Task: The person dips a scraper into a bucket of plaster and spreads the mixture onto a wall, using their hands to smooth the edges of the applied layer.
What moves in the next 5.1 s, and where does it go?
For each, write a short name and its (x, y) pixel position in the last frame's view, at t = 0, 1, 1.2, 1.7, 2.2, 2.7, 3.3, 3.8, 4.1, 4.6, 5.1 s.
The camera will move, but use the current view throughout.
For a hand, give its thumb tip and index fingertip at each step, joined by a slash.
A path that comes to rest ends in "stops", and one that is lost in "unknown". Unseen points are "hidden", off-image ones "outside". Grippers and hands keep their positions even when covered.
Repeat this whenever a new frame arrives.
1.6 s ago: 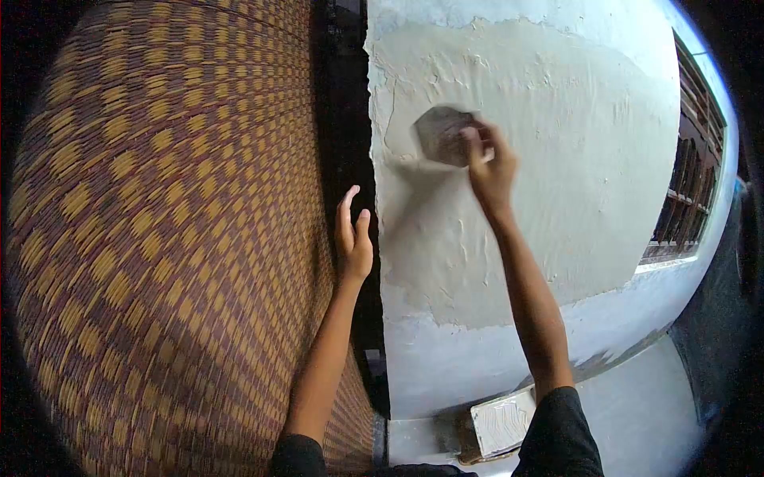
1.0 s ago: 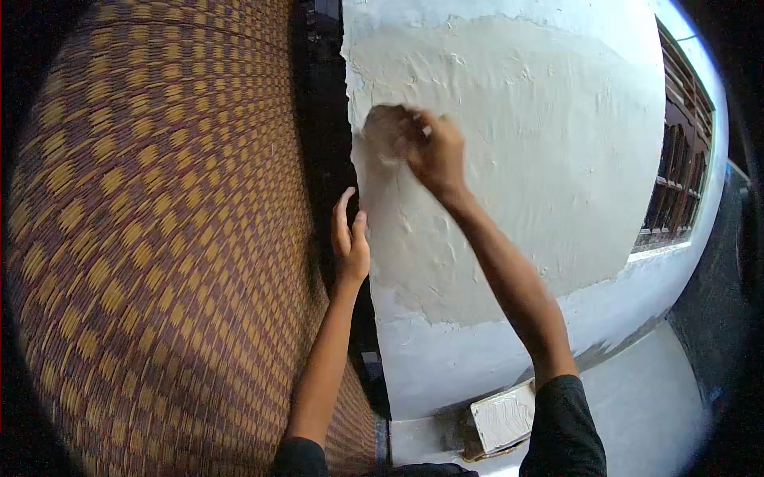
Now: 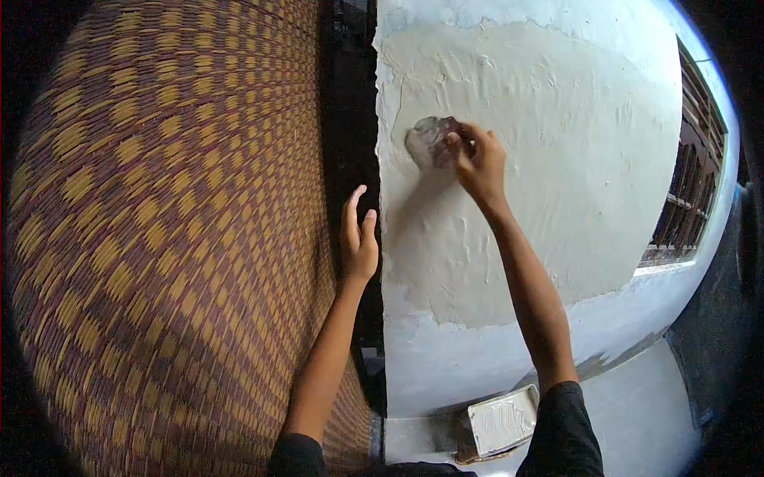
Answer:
flat maroon plaster scraper: (431, 141) (428, 139) (481, 117) (416, 147) (466, 130) (528, 110) (587, 158) (552, 312) (533, 377) (515, 410) (487, 412)
left hand: (370, 211)/(362, 188) (377, 210)/(369, 186) (376, 212)/(367, 186) (380, 215)/(370, 191) (379, 221)/(367, 195) (376, 223)/(363, 198) (478, 250)/(461, 222) (542, 318)/(532, 302) (515, 369)/(507, 358) (478, 437)/(471, 432) (475, 460)/(467, 457)
right hand: (453, 136)/(456, 126) (461, 135)/(465, 123) (497, 120)/(500, 115) (442, 141)/(445, 129) (475, 129)/(481, 122) (542, 112)/(541, 109) (599, 163)/(599, 160) (563, 304)/(558, 300) (539, 371)/(537, 368) (517, 410)/(513, 408) (494, 418)/(487, 416)

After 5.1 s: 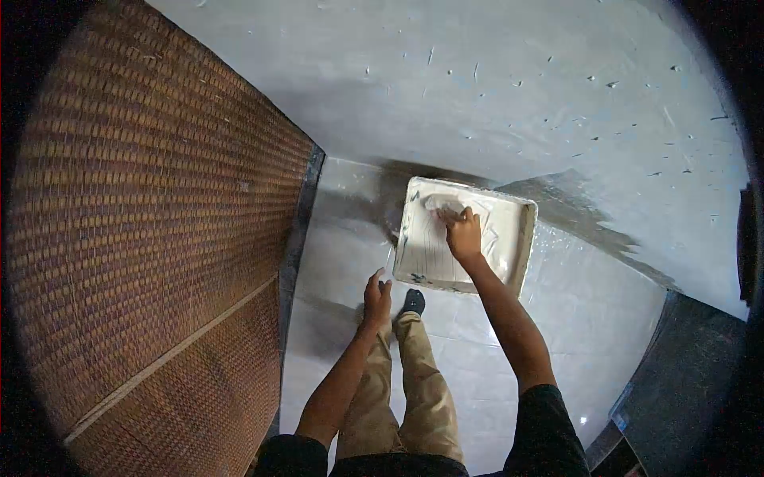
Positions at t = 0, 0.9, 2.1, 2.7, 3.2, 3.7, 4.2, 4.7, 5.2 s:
flat maroon plaster scraper: (443, 207) (441, 269) (459, 270) (518, 255) hidden hidden hidden hidden hidden
left hand: (389, 281)/(382, 269) (383, 279)/(378, 267) (374, 286)/(369, 273) (323, 243)/(311, 200) unknown
right hand: (450, 224)/(441, 213) (453, 268)/(441, 259) (463, 264)/(454, 257) (538, 258)/(526, 232) unknown

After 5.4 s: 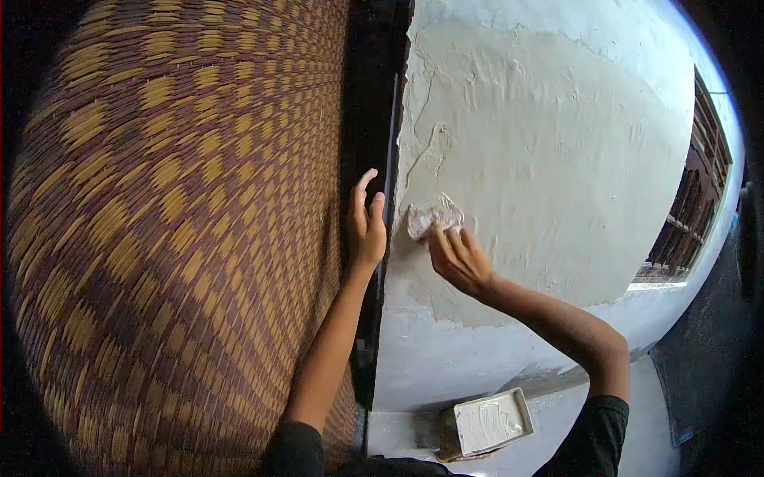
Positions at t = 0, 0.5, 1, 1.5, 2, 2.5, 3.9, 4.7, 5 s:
flat maroon plaster scraper: (433, 218) (428, 192) (509, 101) (521, 123) (507, 146) (471, 164) (501, 147) (474, 183) (436, 216)
right hand: (442, 252)/(439, 237) (450, 200)/(442, 185) (524, 106)/(528, 91) (529, 127)/(534, 117) (514, 150)/(518, 141) (491, 167)/(495, 154) (515, 152)/(522, 144) (490, 188)/(492, 169) (464, 207)/(467, 195)

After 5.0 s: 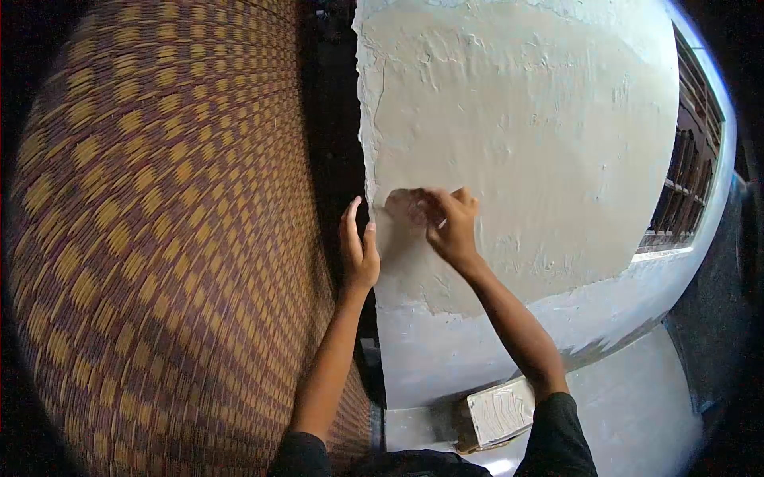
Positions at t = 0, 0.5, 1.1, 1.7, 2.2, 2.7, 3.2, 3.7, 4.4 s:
flat maroon plaster scraper: (408, 207) (412, 139) (483, 59) (513, 85) (538, 101) (489, 115) (493, 116) (535, 128) (485, 147)
left hand: (368, 223)/(357, 198) (369, 222)/(357, 197) (363, 224)/(350, 198) (364, 221)/(349, 193) (367, 223)/(350, 195) (362, 227)/(347, 200) (357, 232)/(343, 206) (364, 226)/(350, 198) (383, 218)/(364, 189)
right hand: (437, 195)/(438, 182) (438, 144)/(431, 122) (492, 63)/(494, 49) (528, 90)/(529, 85) (548, 104)/(548, 105) (505, 121)/(506, 116) (501, 123)/(504, 116) (543, 134)/(539, 135) (511, 149)/(512, 142)

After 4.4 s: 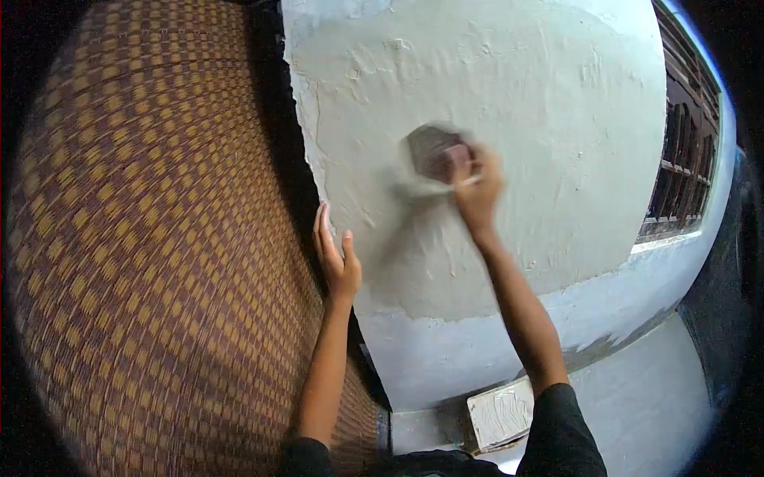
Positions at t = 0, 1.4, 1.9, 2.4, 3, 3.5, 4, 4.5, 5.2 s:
flat maroon plaster scraper: (436, 153) (543, 237) (537, 333) (535, 384) (496, 400) (507, 437) (506, 431) (512, 426) (535, 400)
left hand: (344, 231)/(326, 205) (453, 283)/(438, 260) (505, 341)/(493, 325) (499, 399)/(490, 391) (486, 443)/(477, 440) (483, 443)/(474, 439) (483, 445)/(474, 441) (481, 450)/(472, 445) (508, 404)/(500, 395)
right hand: (462, 151)/(464, 144) (559, 235)/(557, 229) (546, 326)/(543, 321) (540, 379)/(538, 377) (502, 399)/(497, 398) (515, 436)/(508, 436) (511, 429)/(506, 428) (512, 424)/(508, 423) (540, 394)/(531, 395)

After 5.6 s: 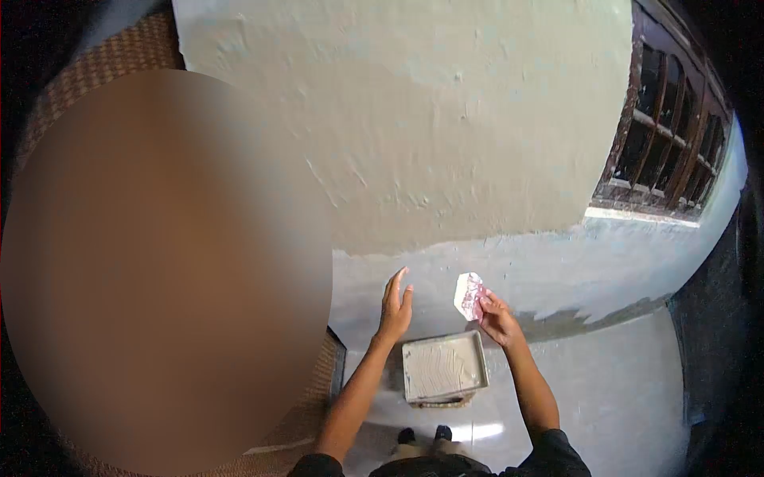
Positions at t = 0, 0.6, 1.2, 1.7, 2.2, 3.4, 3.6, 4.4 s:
flat maroon plaster scraper: (470, 296) (466, 197) (352, 104) (243, 84) (182, 94) (197, 94) (216, 58) (216, 66)
left hand: (409, 288)/(404, 269) (348, 192)/(340, 165) (263, 149)/(256, 127) (213, 139)/(206, 120) (191, 136)/(186, 120) (204, 133)/(199, 117) (196, 135)/(193, 118) (212, 139)/(207, 122)
right hand: (482, 300)/(476, 288) (486, 215)/(479, 200) (374, 116)/(368, 113) (251, 94)/(256, 84) (207, 104)/(184, 95) (205, 86)/(200, 75) (220, 51)/(225, 39) (223, 60)/(228, 47)

